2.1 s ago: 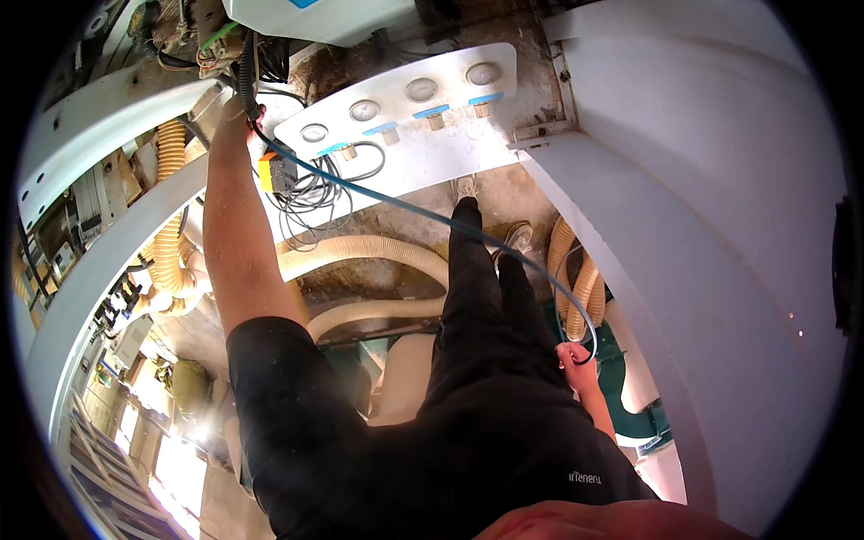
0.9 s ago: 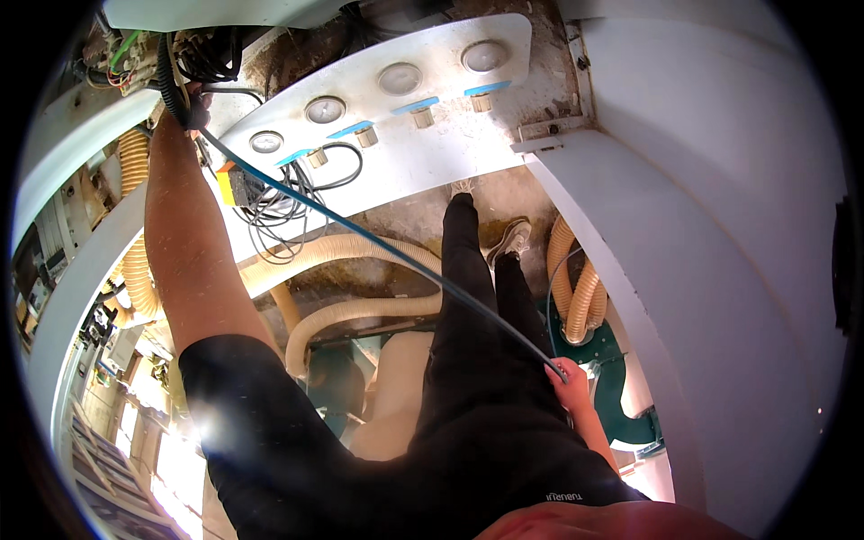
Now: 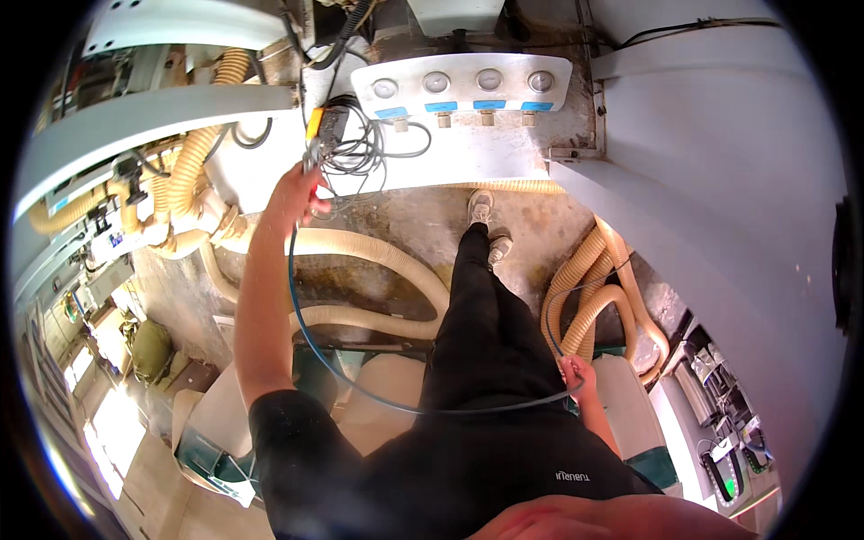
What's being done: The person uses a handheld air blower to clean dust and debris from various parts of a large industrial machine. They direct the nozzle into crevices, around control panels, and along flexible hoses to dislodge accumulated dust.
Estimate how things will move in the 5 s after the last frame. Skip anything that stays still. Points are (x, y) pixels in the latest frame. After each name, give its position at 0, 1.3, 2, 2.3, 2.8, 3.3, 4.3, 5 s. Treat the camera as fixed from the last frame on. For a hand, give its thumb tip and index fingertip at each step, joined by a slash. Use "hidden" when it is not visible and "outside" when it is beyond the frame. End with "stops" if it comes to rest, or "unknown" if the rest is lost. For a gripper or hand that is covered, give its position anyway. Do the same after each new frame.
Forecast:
blue air hose: (398, 406) (358, 314) (339, 289) (330, 258) (340, 228) (336, 219) (295, 275) (296, 298)
left hand: (317, 168)/(321, 176) (233, 124)/(236, 120) (247, 72)/(250, 73) (255, 56)/(258, 59) (257, 45)/(260, 52) (254, 51)/(257, 55) (248, 63)/(250, 57) (241, 75)/(245, 73)
right hand: (563, 360)/(561, 365) (509, 358)/(522, 353) (470, 351)/(481, 347) (458, 351)/(468, 347) (458, 344)/(468, 344) (456, 354)/(466, 351) (439, 352)/(449, 350) (441, 350)/(451, 346)

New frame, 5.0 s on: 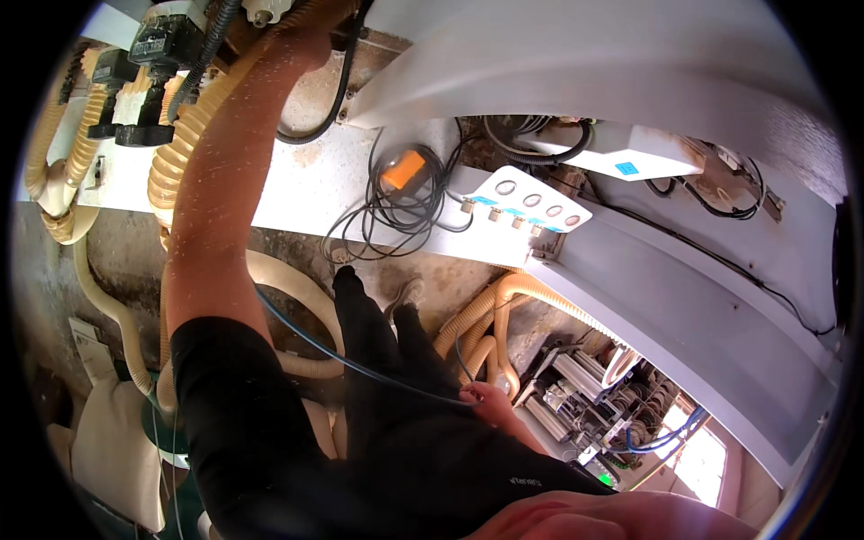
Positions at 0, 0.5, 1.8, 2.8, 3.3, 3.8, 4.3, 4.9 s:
air blow gun with red trigger and long nozzle: hidden hidden (268, 223) (523, 375) (590, 266) (606, 189) (584, 184) (584, 179)
blue air hose: (346, 362) (365, 368) (351, 486) (463, 419) (493, 403) (583, 332) (573, 322) (564, 319)
left hand: (313, 35)/(310, 34) (310, 53)/(305, 56) (278, 236)/(291, 237) (521, 379)/(511, 385) (603, 259)/(589, 267) (616, 179)/(613, 181) (592, 176)/(591, 179) (590, 166)/(589, 171)
right hand: (465, 395)/(466, 392) (465, 400)/(466, 397) (468, 396)/(469, 392) (497, 393)/(492, 395) (502, 403)/(497, 403) (495, 422)/(490, 421) (499, 425)/(494, 425) (488, 425)/(483, 425)

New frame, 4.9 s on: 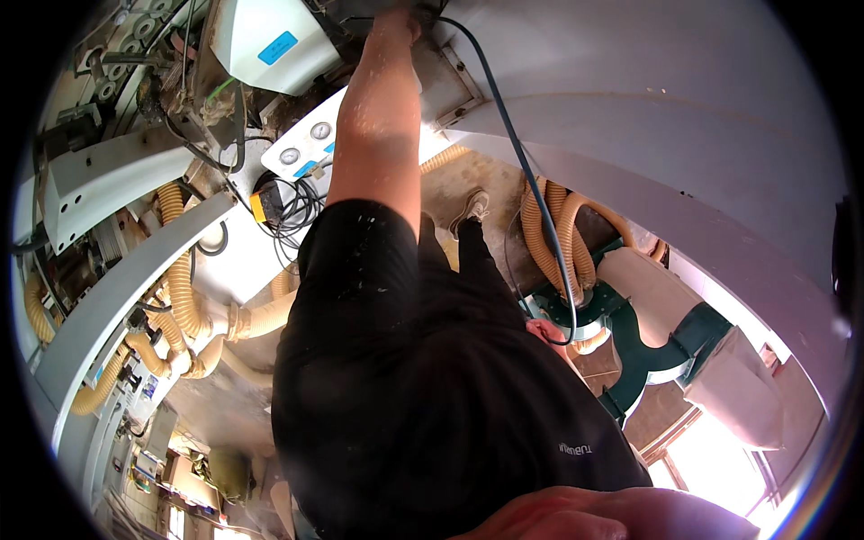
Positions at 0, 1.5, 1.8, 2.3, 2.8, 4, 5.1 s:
air blow gun with red trigger and long nozzle: (416, 16) (284, 142) (259, 156) (234, 179) (243, 173) (211, 167) (96, 237)
blue air hose: (525, 165) (461, 234) (448, 203) (408, 253) (437, 190) (405, 304) (345, 334)
left hand: (402, 3)/(409, 6) (284, 122)/(284, 132) (261, 140)/(262, 149) (237, 163)/(236, 174) (252, 165)/(250, 172) (201, 162)/(216, 174) (64, 224)/(108, 222)
right hand: (530, 326)/(529, 326) (529, 304)/(527, 307) (525, 304)/(523, 305) (521, 303)/(519, 305) (525, 302)/(523, 304) (553, 266)/(552, 264) (550, 265)/(549, 259)

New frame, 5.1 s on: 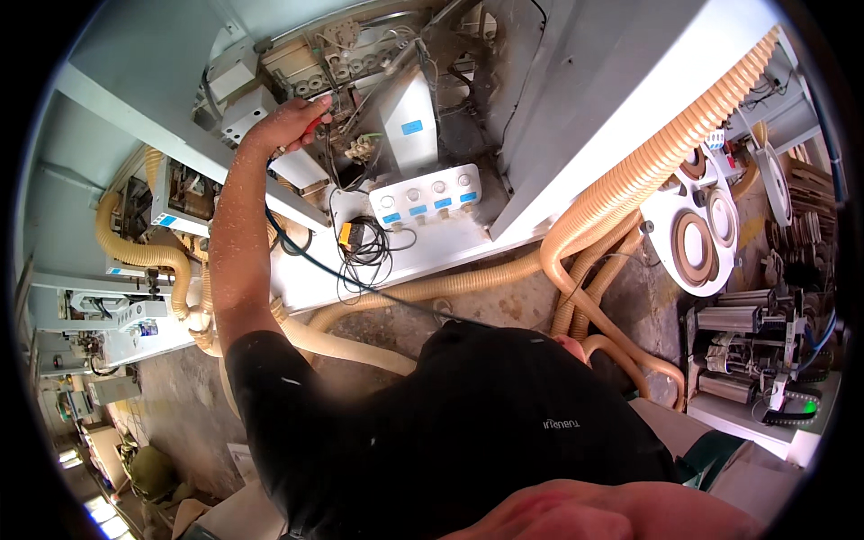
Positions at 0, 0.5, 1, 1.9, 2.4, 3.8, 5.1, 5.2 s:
air blow gun with red trigger and long nozzle: (319, 116) (288, 155) (356, 99) (318, 185) (316, 196) (260, 208) (428, 369) (396, 368)
blue air hose: (378, 293) (357, 307) (397, 323) (429, 347) (442, 344) (499, 317) (515, 327) (511, 317)
left hand: (329, 92)/(317, 123) (299, 137)/(289, 167) (365, 83)/(355, 109) (318, 183)/(314, 198) (321, 204)/(321, 217) (275, 198)/(296, 195) (427, 354)/(431, 361) (406, 357)/(413, 364)
right hand: (551, 345)/(551, 343) (565, 369)/(569, 370) (558, 357)/(559, 358) (564, 340)/(564, 349) (560, 335)/(562, 345) (572, 322)/(574, 331) (577, 359)/(578, 367) (579, 356)/(579, 363)

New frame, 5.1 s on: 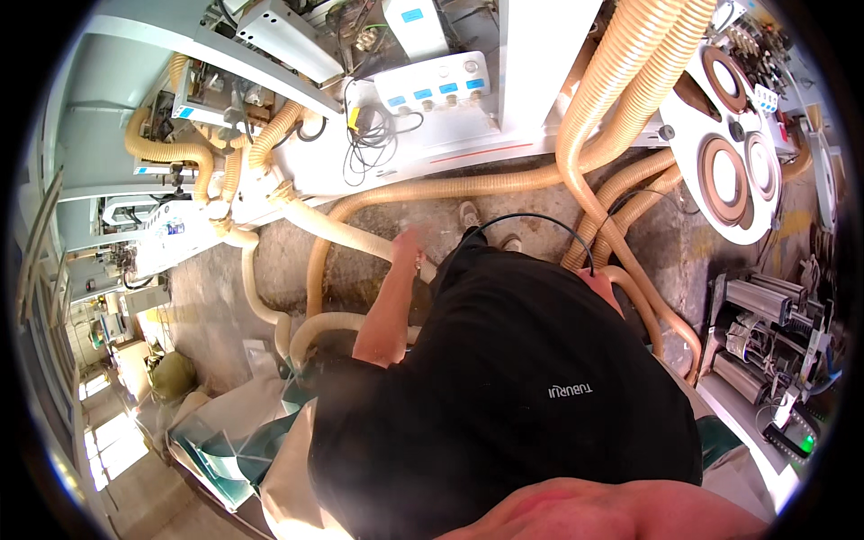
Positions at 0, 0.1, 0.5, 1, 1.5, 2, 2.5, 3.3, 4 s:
air blow gun with red trigger and long nozzle: (414, 243) (384, 238) (420, 173) (409, 154) (395, 209) (480, 100) (499, 65) (484, 51) (456, 62)
blue air hose: (513, 215) (511, 204) (536, 200) (562, 175) (531, 198) (532, 255) (591, 181) (583, 165) (487, 246)
left hand: (414, 226)/(420, 236) (395, 228)/(402, 239) (425, 172)/(430, 189) (412, 151)/(417, 163) (398, 192)/(404, 199) (486, 90)/(491, 106) (505, 54)/(505, 57) (482, 41)/(481, 40) (462, 66)/(458, 58)
right hand: (580, 271)/(580, 281) (584, 268)/(583, 278) (585, 271)/(584, 277) (581, 261)/(581, 268) (576, 249)/(576, 256) (582, 258)/(581, 265) (572, 289)/(570, 295) (548, 291)/(545, 294) (561, 265)/(559, 274)

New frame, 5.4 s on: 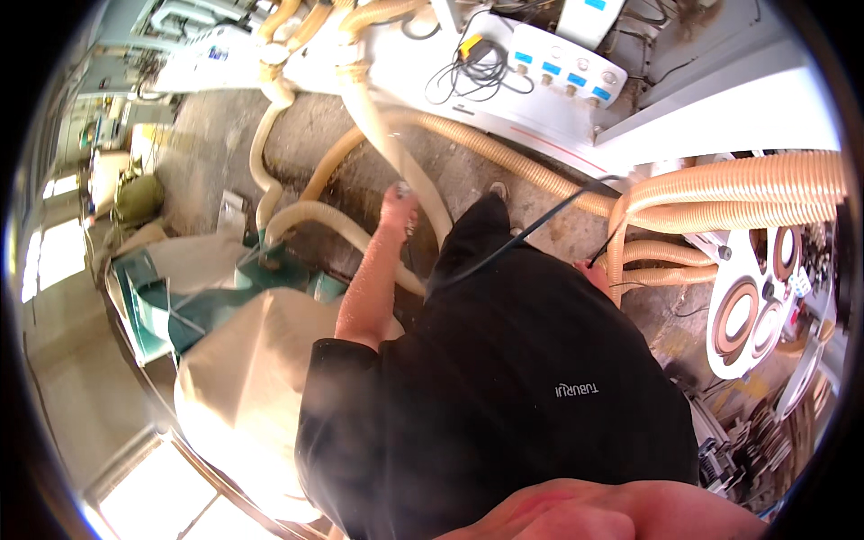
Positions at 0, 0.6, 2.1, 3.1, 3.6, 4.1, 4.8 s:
air blow gun with red trigger and long nozzle: (404, 194) (367, 248) (282, 31) (261, 35) outside outside (389, 28)
blue air hose: (527, 232) (483, 181) (324, 154) (269, 185) (319, 179) (320, 153) (356, 176)
left hand: (417, 194)/(413, 190) (378, 251)/(377, 253) (281, 29)/(289, 37) (259, 34)/(268, 41) outside/(341, 5) outside (392, 24)/(391, 31)
right hand: (577, 262)/(578, 271) (569, 245)/(572, 253) (394, 152)/(396, 158) (352, 207)/(351, 210) (361, 227)/(360, 229) (358, 224)/(354, 225) (353, 229)/(351, 230)

